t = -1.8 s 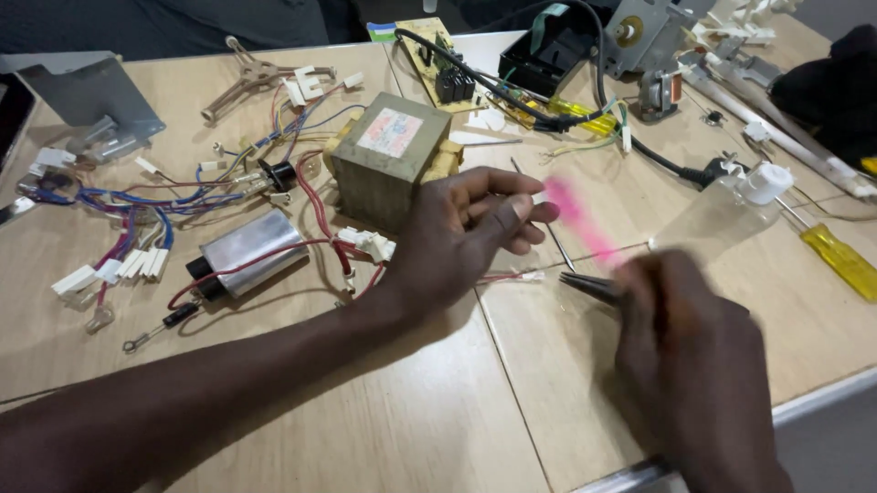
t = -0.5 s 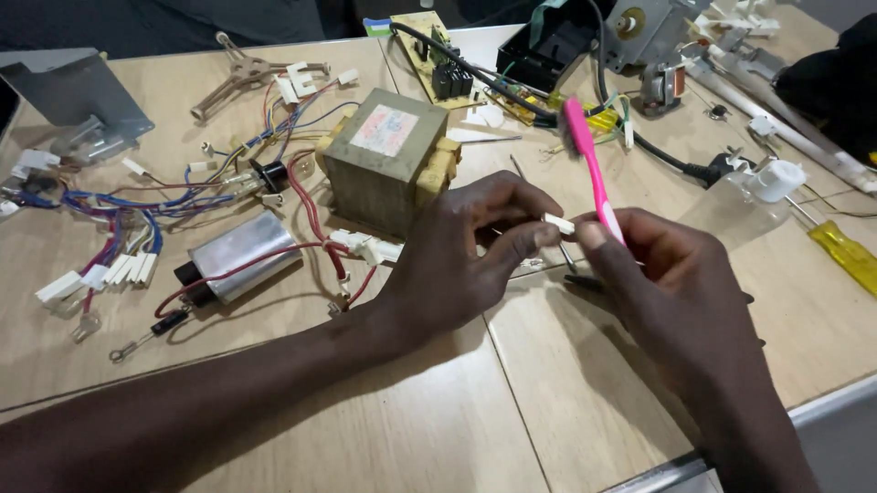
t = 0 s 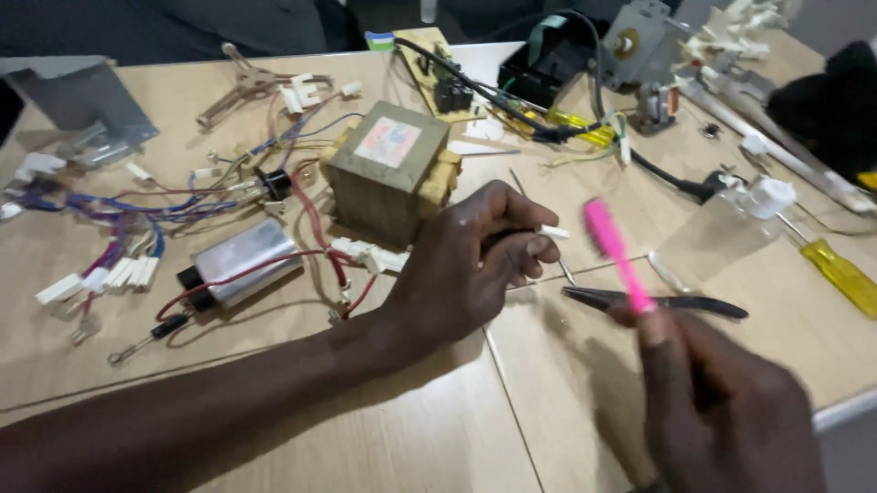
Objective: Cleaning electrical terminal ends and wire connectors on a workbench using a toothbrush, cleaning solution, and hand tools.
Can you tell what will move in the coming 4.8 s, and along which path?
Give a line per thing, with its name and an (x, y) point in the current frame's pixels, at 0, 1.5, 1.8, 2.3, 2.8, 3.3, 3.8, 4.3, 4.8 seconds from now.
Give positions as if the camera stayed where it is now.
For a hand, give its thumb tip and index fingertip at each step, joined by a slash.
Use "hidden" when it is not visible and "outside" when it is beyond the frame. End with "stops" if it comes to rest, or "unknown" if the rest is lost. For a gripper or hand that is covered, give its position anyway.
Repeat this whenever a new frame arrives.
pink toothbrush: (640, 301) (638, 303) (616, 305) (620, 318) (602, 325) (603, 288) (611, 274) (653, 257) (621, 278)
small white wire connector: (554, 231) (556, 224) (560, 225) (557, 242) hidden hidden hidden (566, 248) (551, 247)
left hand: (543, 233)/(552, 223) (556, 238)/(560, 221) (562, 249)/(572, 219) (564, 254)/(572, 241) (562, 258)/(571, 249) (556, 242)/(566, 242) (549, 236)/(557, 242) (560, 259)/(570, 237) (553, 263)/(564, 250)
right hand: (644, 317)/(614, 317) (642, 317)/(633, 278) (621, 323)/(613, 282) (632, 345)/(622, 295) (628, 353)/(617, 298) (620, 309)/(599, 265) (619, 288)/(604, 281) (661, 270)/(659, 248) (638, 288)/(631, 263)

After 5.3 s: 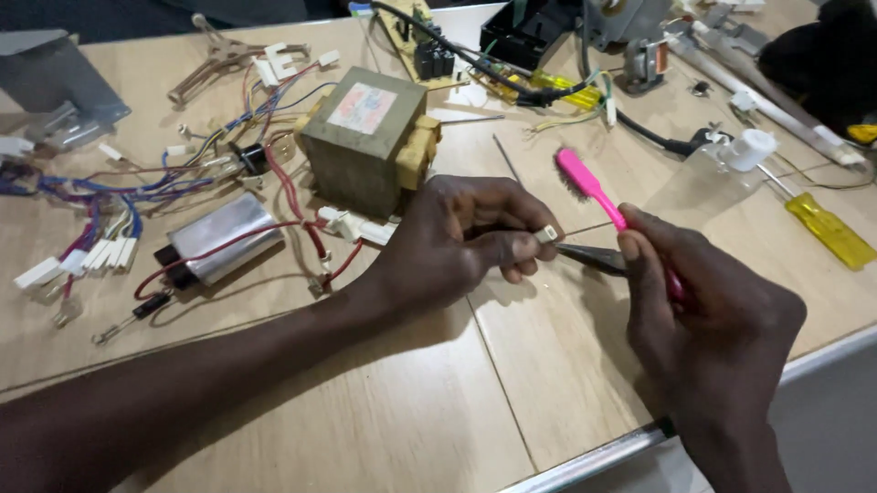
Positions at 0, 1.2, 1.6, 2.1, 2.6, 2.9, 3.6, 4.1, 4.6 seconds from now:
pink toothbrush: (621, 225) (626, 223) (587, 217) stops
black cloth: (822, 68) (822, 68) (822, 68) (822, 68) (822, 68) (826, 65) outside outside (804, 25)
small white wire connector: (545, 236) (535, 214) (539, 222) (540, 223) (543, 226) (542, 228) (539, 238) stops
right hand: (617, 240)/(617, 219) (639, 252)/(643, 191) (610, 228)/(601, 208) (621, 292)/(594, 279) unknown

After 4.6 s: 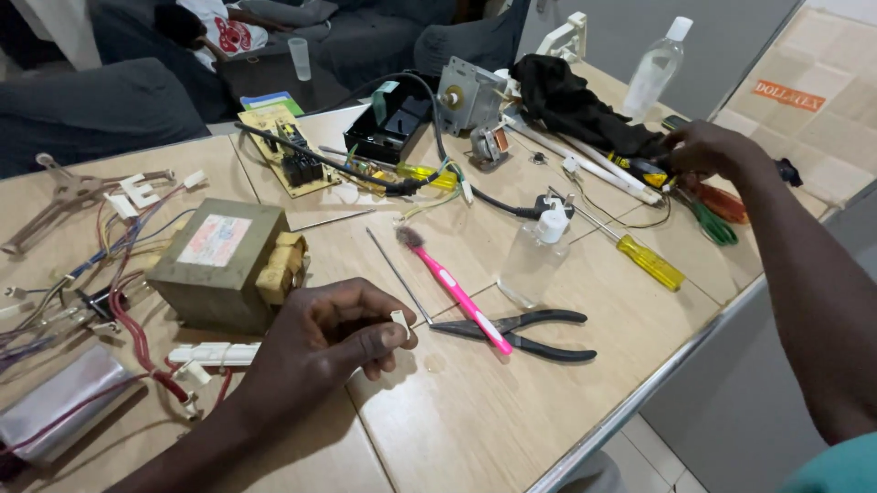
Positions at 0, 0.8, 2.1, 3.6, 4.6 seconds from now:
white and green toothbrush: hidden (750, 152) (776, 328) (486, 379) (520, 373)
small white wire connector: (400, 323) hidden (395, 307) (399, 327) (383, 313)
left hand: (403, 333)/(406, 325) (392, 327)/(407, 295) (396, 324)/(412, 298) (400, 355)/(413, 315) (396, 335)/(403, 298)
right hand: (658, 162)/(661, 158) (750, 162)/(757, 162) (781, 389)/(771, 368) (531, 400)/(505, 366) (553, 395)/(528, 367)

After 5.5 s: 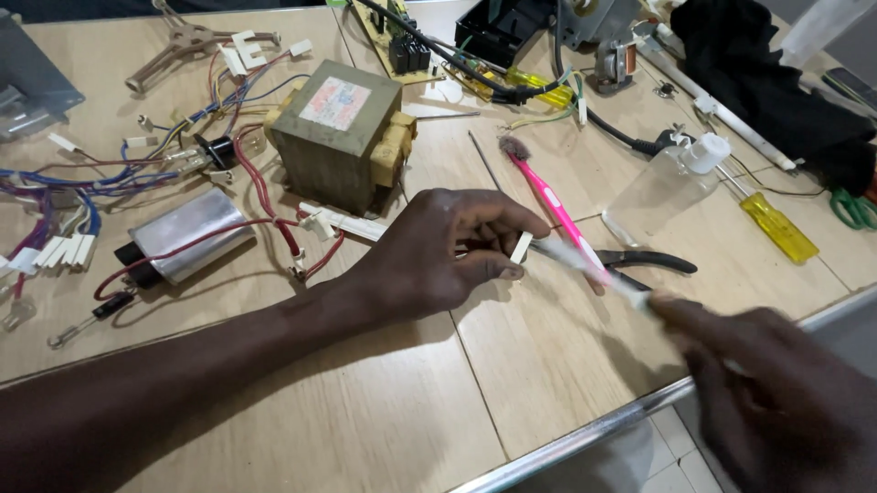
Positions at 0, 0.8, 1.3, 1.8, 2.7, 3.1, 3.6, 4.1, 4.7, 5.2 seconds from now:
white and green toothbrush: (644, 301) (640, 287) (643, 326) (606, 313) (623, 336) (629, 338) (614, 333) (606, 329) (610, 317) (635, 315)
small white wire connector: (521, 248) (519, 247) (527, 245) (521, 253) (534, 249) (530, 249) (526, 235) (523, 222) (527, 235) (530, 246)
left hand: (518, 272)/(545, 238) (524, 278)/(543, 240) (533, 276)/(550, 233) (529, 274)/(555, 241) (544, 266)/(546, 260) (542, 270)/(543, 268) (551, 279)/(548, 275) (537, 236)/(538, 225) (540, 250)/(545, 238) (543, 257)/(546, 245)
right hand: (682, 342)/(652, 298) (675, 329)/(648, 301) (668, 343)/(653, 321) (628, 335)/(621, 310) (657, 353)/(646, 326) (661, 363)/(646, 336) (640, 356)/(628, 330) (639, 346)/(620, 323) (646, 331)/(639, 307) (654, 330)/(647, 308)

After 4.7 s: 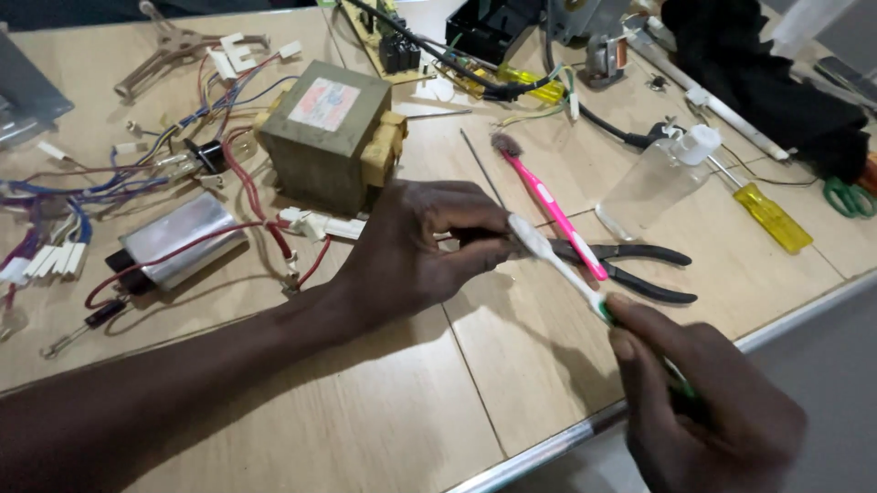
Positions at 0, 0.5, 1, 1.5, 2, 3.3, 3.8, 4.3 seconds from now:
white and green toothbrush: (602, 307) (626, 303) (645, 312) (571, 314) (576, 293) (598, 289) (634, 307) (595, 313)
small white wire connector: (516, 227) (519, 238) (517, 221) (518, 211) (511, 198) (514, 217) (505, 218) (508, 224)
left hand: (529, 242)/(534, 229) (532, 248)/(535, 236) (525, 237)/(536, 209) (508, 223)/(526, 204) (492, 213)/(520, 197) (502, 228)/(527, 216) (510, 244)/(517, 209) (517, 251)/(531, 213)
right hand: (637, 319)/(629, 296) (645, 318)/(638, 296) (667, 332)/(664, 309) (595, 328)/(593, 301) (603, 314)/(599, 286) (621, 314)/(625, 285) (643, 324)/(653, 303) (609, 337)/(602, 313)

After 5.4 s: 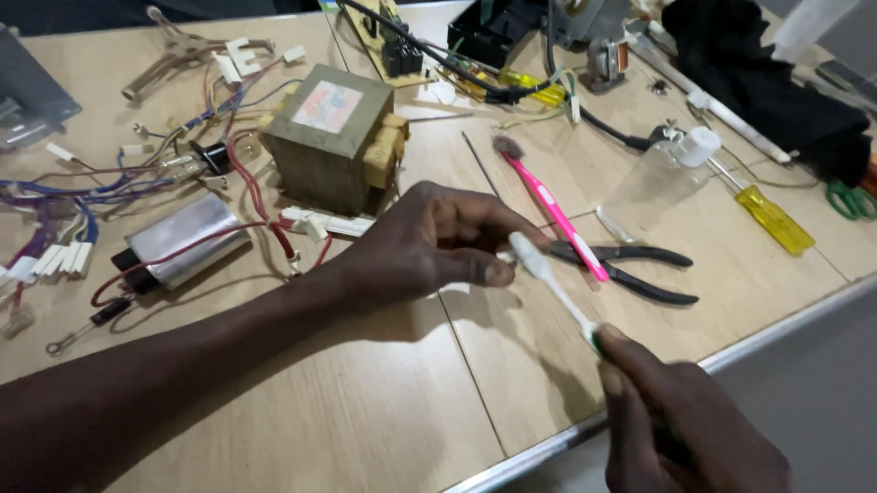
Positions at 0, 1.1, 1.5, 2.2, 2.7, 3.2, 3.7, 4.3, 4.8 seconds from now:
white and green toothbrush: (593, 337) (631, 332) (578, 319) (658, 340) (594, 330) (623, 315) (581, 319) (613, 282) (605, 288)
left hand: (517, 280)/(540, 254) (507, 244)/(522, 238) (482, 258)/(526, 258) (518, 241)/(516, 241) (516, 266)/(522, 262) (525, 257)/(539, 234) (522, 259)/(528, 243) (497, 184)/(499, 204) (476, 234)/(491, 205)
right hand: (624, 357)/(613, 327) (652, 348)/(647, 327) (590, 335)/(585, 317) (666, 351)/(658, 335) (614, 340)/(603, 319) (640, 332)/(635, 311) (605, 335)/(600, 317) (633, 301)/(636, 277) (620, 304)/(619, 278)

